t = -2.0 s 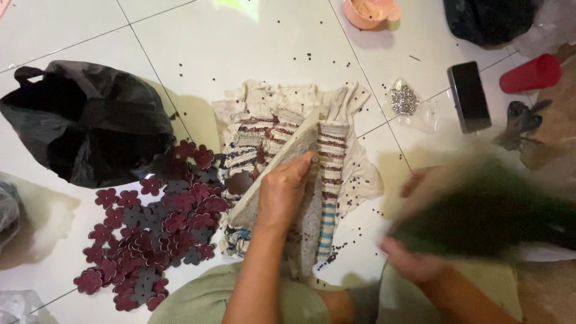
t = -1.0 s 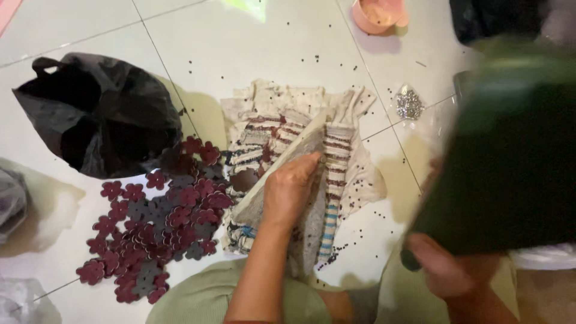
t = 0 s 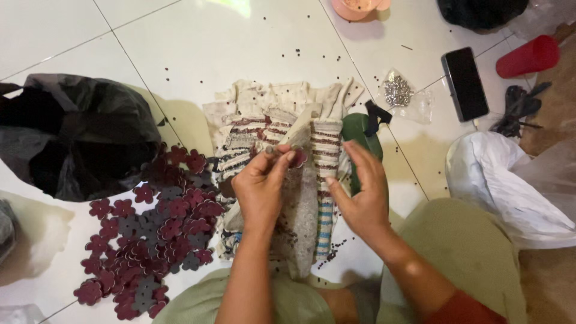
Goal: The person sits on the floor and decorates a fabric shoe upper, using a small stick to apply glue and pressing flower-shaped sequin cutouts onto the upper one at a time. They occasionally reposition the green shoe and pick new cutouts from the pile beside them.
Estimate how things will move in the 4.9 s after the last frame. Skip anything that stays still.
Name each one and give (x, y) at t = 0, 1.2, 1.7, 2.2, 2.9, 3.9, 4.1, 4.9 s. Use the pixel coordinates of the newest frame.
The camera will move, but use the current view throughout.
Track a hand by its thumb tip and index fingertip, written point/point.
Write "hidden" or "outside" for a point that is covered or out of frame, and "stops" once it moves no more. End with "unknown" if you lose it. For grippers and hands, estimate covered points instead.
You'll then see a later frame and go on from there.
thin metal stick: (271, 151) (45, 228) (75, 218) (104, 208) (222, 177) (235, 152) (232, 154) (225, 160)
black plastic bag: (76, 135) (76, 135) (88, 124) (94, 121) (128, 122) (99, 123) stops
bunch of flower cutouts: hidden hidden hidden hidden hidden (312, 120) (352, 145) (267, 131)
left hand: (289, 155)/(288, 148) (60, 215)/(53, 204) (119, 167)/(96, 168) (115, 187)/(98, 183) (234, 169)/(240, 172) (243, 173)/(261, 150) (244, 167)/(260, 145) (221, 156)/(225, 144)
right hand: (330, 181)/(351, 145) (248, 184)/(242, 169) (173, 150)/(142, 136) (121, 98)/(119, 88) (127, 93)/(129, 82) (331, 135)/(327, 117) (352, 164)/(351, 145) (289, 130)/(279, 112)

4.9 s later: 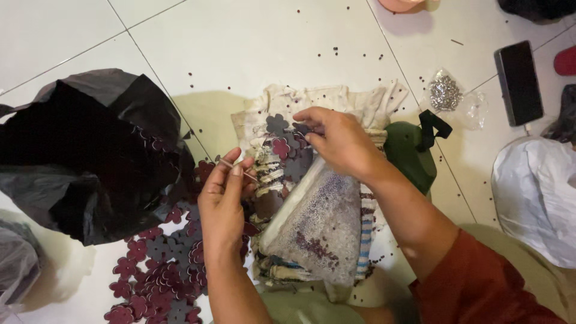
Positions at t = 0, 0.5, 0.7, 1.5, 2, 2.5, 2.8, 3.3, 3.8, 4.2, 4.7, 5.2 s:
green plastic shoe last: (409, 157) (409, 157) (409, 157) (409, 157) (409, 157) (394, 165) (516, 171) (397, 195) (380, 202) outside (344, 196) (339, 185)
thin metal stick: (239, 171) (242, 172) (261, 171) (290, 178) (303, 185) (326, 182) (335, 170) (332, 167) (329, 164) (327, 161) (293, 153) (253, 157)
maroon flower cutout: hidden (323, 125) (318, 136) (297, 178) stops
left hand: (236, 167)/(238, 152) (238, 168)/(237, 152) (263, 169)/(257, 148) (301, 181)/(301, 176) (310, 190)/(313, 183) (329, 187)/(331, 177) (333, 180)/(338, 166) (334, 175)/(334, 172) (327, 175)/(327, 167) (322, 172)/(325, 158) (296, 162)/(297, 151) (261, 169)/(252, 150)
right hand: (309, 137)/(297, 117) (339, 134)/(333, 118) (356, 188)/(339, 172) (353, 223)/(350, 192) (351, 224)/(353, 193) (378, 203)/(419, 167) (446, 242)/(475, 183) (404, 253)/(419, 193) (380, 243)/(399, 185) (396, 262)/(439, 200) (349, 236)/(377, 178) (330, 217)/(354, 177)

